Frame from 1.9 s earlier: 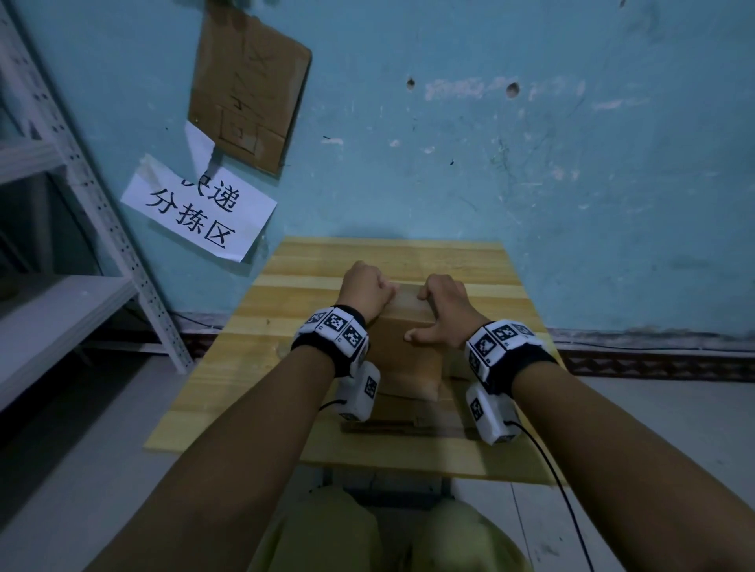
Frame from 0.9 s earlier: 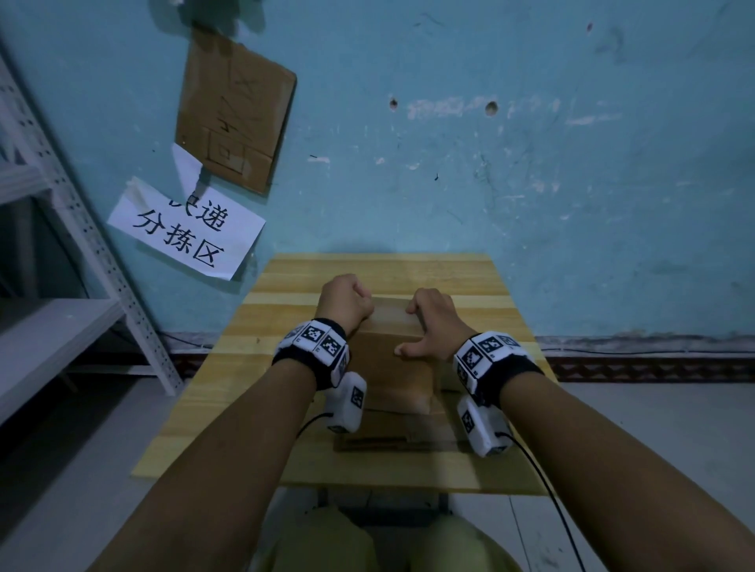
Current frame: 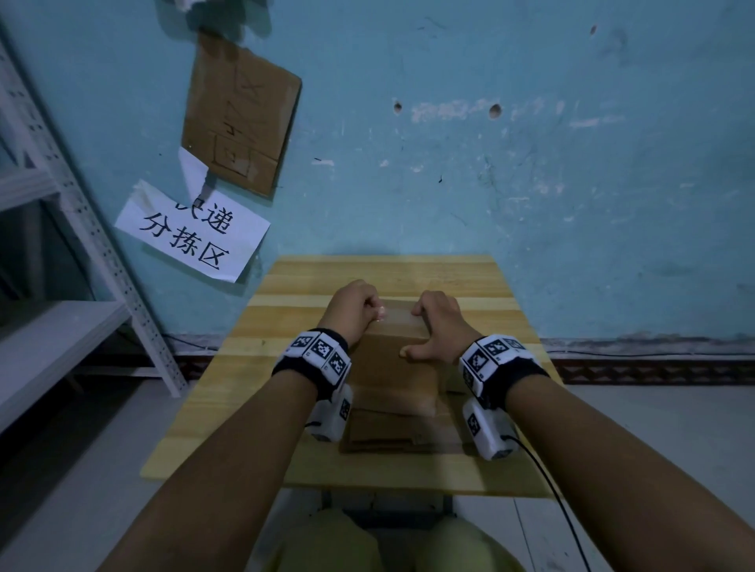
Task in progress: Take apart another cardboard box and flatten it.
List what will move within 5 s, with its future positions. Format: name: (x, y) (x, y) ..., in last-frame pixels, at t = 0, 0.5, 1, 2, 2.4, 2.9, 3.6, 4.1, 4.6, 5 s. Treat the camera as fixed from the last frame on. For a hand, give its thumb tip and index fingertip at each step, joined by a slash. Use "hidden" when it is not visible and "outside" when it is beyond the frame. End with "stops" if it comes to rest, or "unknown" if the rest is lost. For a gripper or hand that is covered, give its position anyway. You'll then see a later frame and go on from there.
left hand: (382, 308)/(380, 315) (373, 302)/(376, 288) (400, 302)/(399, 299) (376, 305)/(373, 313) (373, 304)/(383, 302) (377, 299)/(379, 307) (381, 308)/(370, 323) (370, 307)/(361, 321) (374, 308)/(370, 315) (368, 303)/(373, 311)

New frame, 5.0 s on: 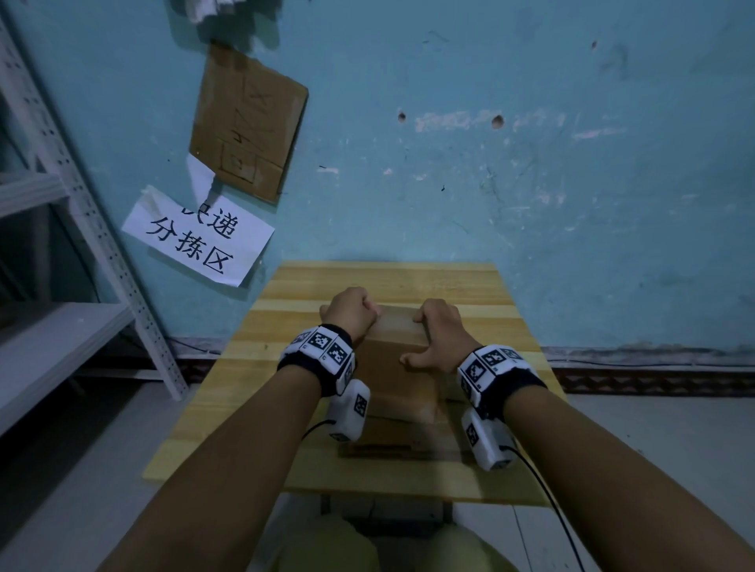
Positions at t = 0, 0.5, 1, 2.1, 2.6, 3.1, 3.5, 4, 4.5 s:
left hand: (370, 309)/(375, 317) (375, 309)/(363, 324) (355, 310)/(361, 306) (368, 306)/(367, 305) (368, 310)/(368, 312) (366, 308)/(373, 312) (376, 314)/(356, 324) (367, 313)/(362, 322) (337, 306)/(339, 299)

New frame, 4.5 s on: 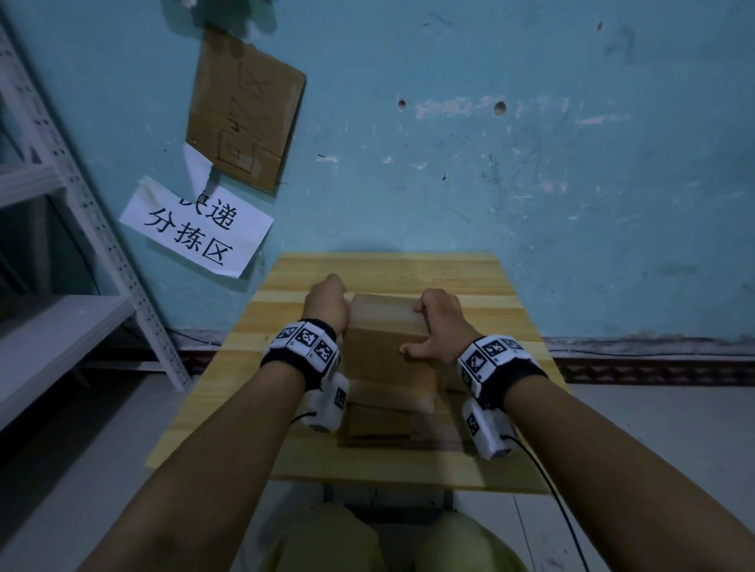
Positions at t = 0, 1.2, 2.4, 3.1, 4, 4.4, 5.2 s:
strip of clear packing tape: hidden (344, 307) (342, 309) (344, 311) (337, 329) (338, 324) (332, 326)
left hand: (337, 297)/(339, 290) (343, 305)/(330, 322) (333, 310)/(340, 308) (339, 309)/(348, 314) (332, 334)/(338, 334) (337, 321)/(330, 328) (330, 325)/(323, 332)

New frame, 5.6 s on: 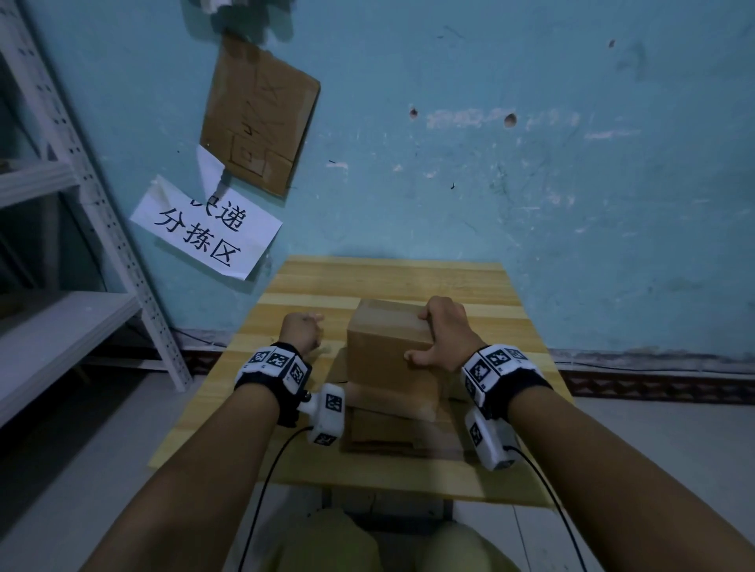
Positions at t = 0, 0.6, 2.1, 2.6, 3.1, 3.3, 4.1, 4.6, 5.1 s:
strip of clear packing tape: (323, 322) (330, 333) (320, 340) (306, 345) (307, 348) (302, 351) (290, 361) hidden hidden
left hand: (311, 324)/(328, 315) (317, 329)/(334, 328) (310, 347)/(312, 327) (301, 347)/(303, 343) (299, 350)/(304, 353) (284, 345)/(298, 355) (277, 351)/(285, 356) (360, 310)/(360, 291) (382, 341)/(363, 319)
right hand: (404, 354)/(421, 321) (404, 355)/(420, 319) (403, 353)/(422, 320) (403, 352)/(421, 318) (403, 354)/(420, 318) (403, 353)/(421, 319) (404, 354)/(421, 319) (405, 352)/(421, 316) (442, 284)/(426, 309)

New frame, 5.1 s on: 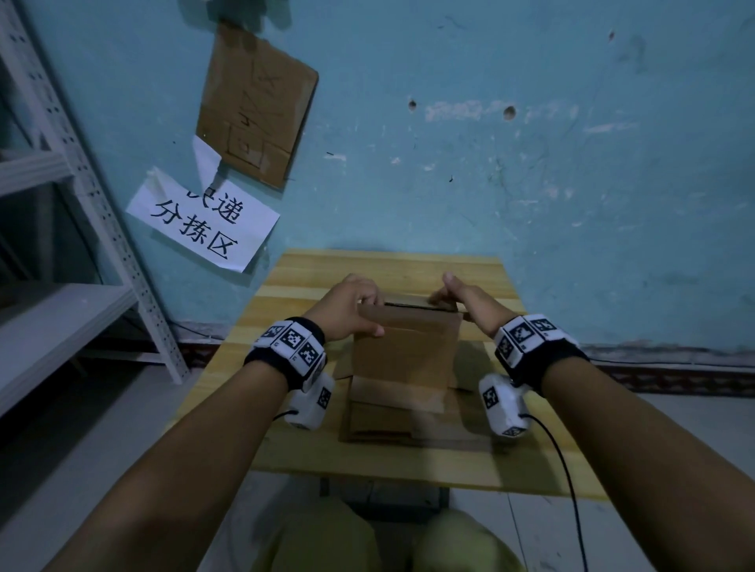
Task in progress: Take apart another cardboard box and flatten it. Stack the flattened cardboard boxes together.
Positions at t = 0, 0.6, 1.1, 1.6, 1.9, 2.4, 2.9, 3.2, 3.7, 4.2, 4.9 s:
small brown cardboard box: (402, 351) (403, 347) (401, 346) (403, 345) (411, 343) (413, 308) (412, 315) (413, 333) (418, 366) (421, 346) (424, 382)
flattened brown cardboard boxes: (415, 425) (415, 425) (415, 425) (415, 425) (415, 425) (415, 425) (415, 425) (415, 425) (415, 425) (415, 425) (436, 470)
left hand: (381, 333)/(362, 310) (386, 331)/(392, 320) (385, 331)/(385, 324) (382, 331)/(371, 290) (380, 348)/(362, 280) (392, 282)/(343, 245) (373, 296)/(336, 272) (373, 318)/(352, 321) (386, 367)/(358, 366) (375, 343)/(348, 357) (376, 382)/(355, 387)
right hand: (441, 276)/(424, 301) (453, 281)/(454, 294) (439, 301)/(417, 301) (450, 293)/(453, 295) (459, 295)/(458, 291) (478, 242)/(465, 258) (454, 295)/(469, 288) (462, 346)/(481, 332) (465, 385)/(491, 393) (470, 362)/(503, 373) (475, 389)/(507, 395)

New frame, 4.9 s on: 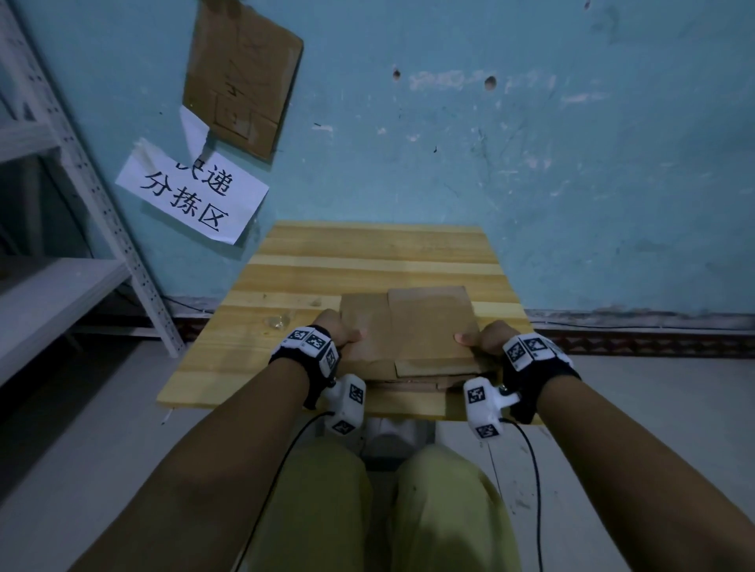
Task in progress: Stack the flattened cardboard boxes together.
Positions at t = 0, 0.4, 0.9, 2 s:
small brown cardboard box: (408, 333) (419, 297) (417, 308) (323, 225)
flattened brown cardboard boxes: (413, 382) (417, 304) (416, 303) (314, 228)
left hand: (365, 333)/(346, 338) (363, 298)/(358, 278) (366, 308)/(367, 291) (289, 234)/(285, 223)
right hand: (454, 337)/(483, 343) (452, 323)/(464, 315) (454, 325)/(457, 310) (363, 238)/(362, 232)

